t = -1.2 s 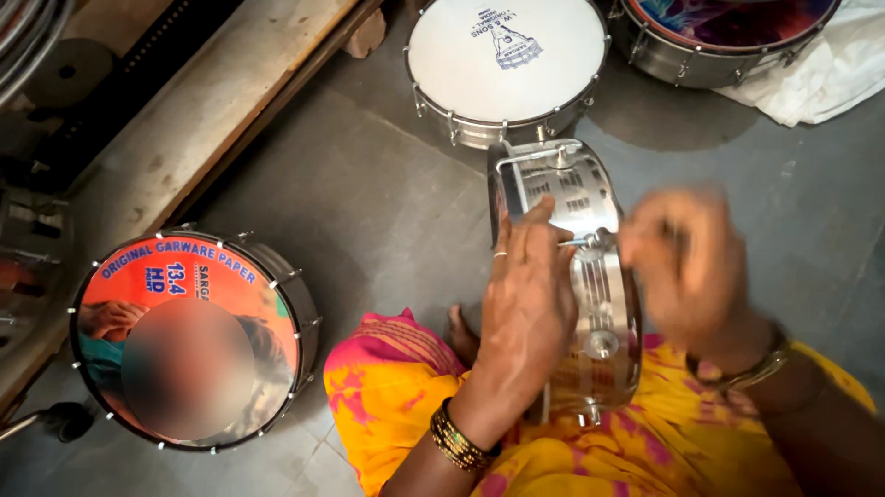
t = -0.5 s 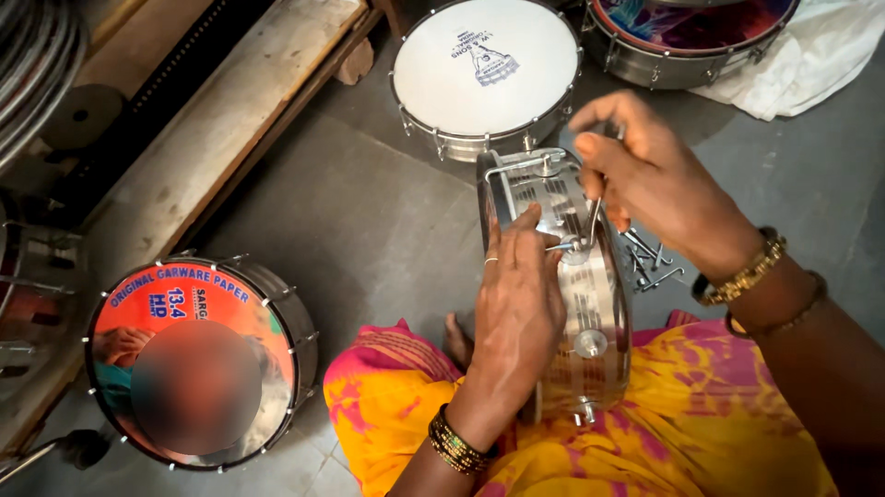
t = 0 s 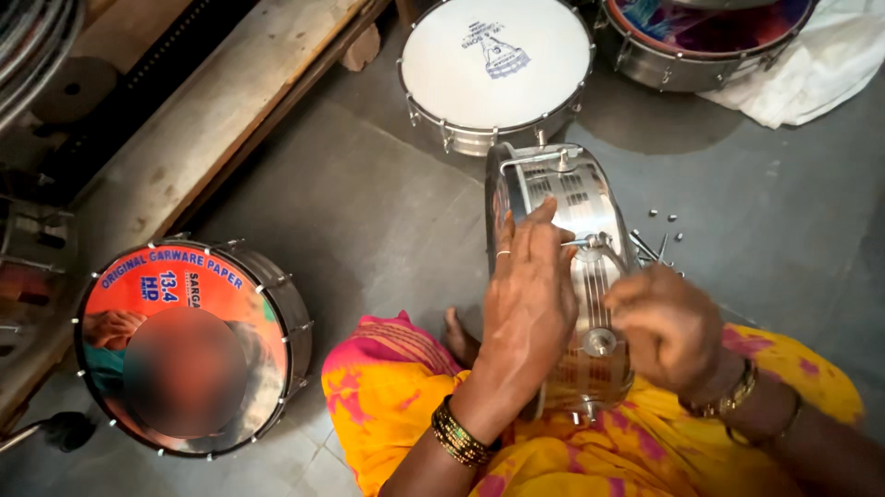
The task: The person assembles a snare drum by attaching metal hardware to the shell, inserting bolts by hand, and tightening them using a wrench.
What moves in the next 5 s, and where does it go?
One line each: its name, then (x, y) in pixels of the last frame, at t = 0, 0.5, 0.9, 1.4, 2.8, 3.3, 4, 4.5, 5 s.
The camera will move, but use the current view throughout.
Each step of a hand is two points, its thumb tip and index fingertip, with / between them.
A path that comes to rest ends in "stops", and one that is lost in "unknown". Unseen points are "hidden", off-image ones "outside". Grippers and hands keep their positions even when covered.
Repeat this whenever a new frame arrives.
small metal wrench: (619, 265) (798, 218) (631, 231) (617, 246) (653, 294) (647, 276) (639, 250) (644, 253) (646, 259)
right hand: (623, 306)/(621, 310) (828, 181)/(808, 162) (612, 245)/(596, 220) (604, 258)/(612, 225) (632, 298)/(622, 246) (648, 316)/(630, 260) (617, 255)/(621, 228) (617, 254)/(620, 236) (616, 266)/(624, 235)

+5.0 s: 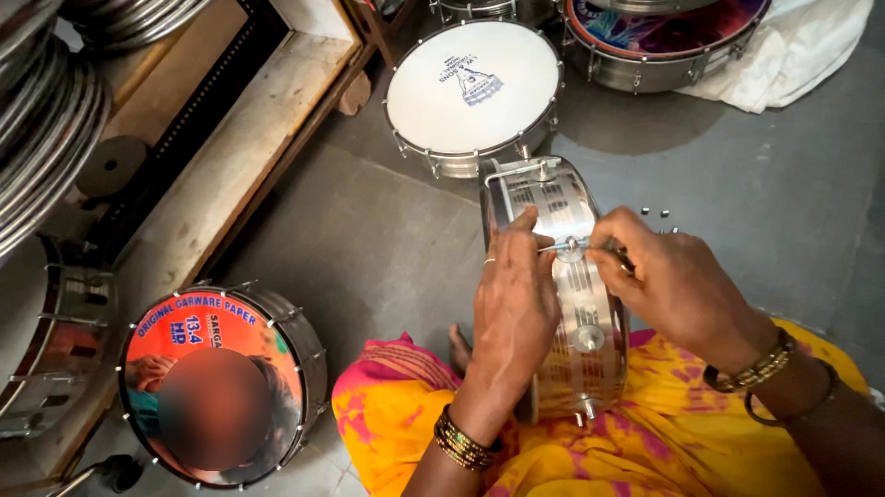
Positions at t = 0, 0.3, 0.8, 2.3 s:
small metal wrench: (617, 253) (596, 248) (612, 249) (612, 254)
right hand: (589, 262)/(595, 232) (593, 257)/(575, 224) (587, 255)/(583, 232) (592, 261)/(596, 235)

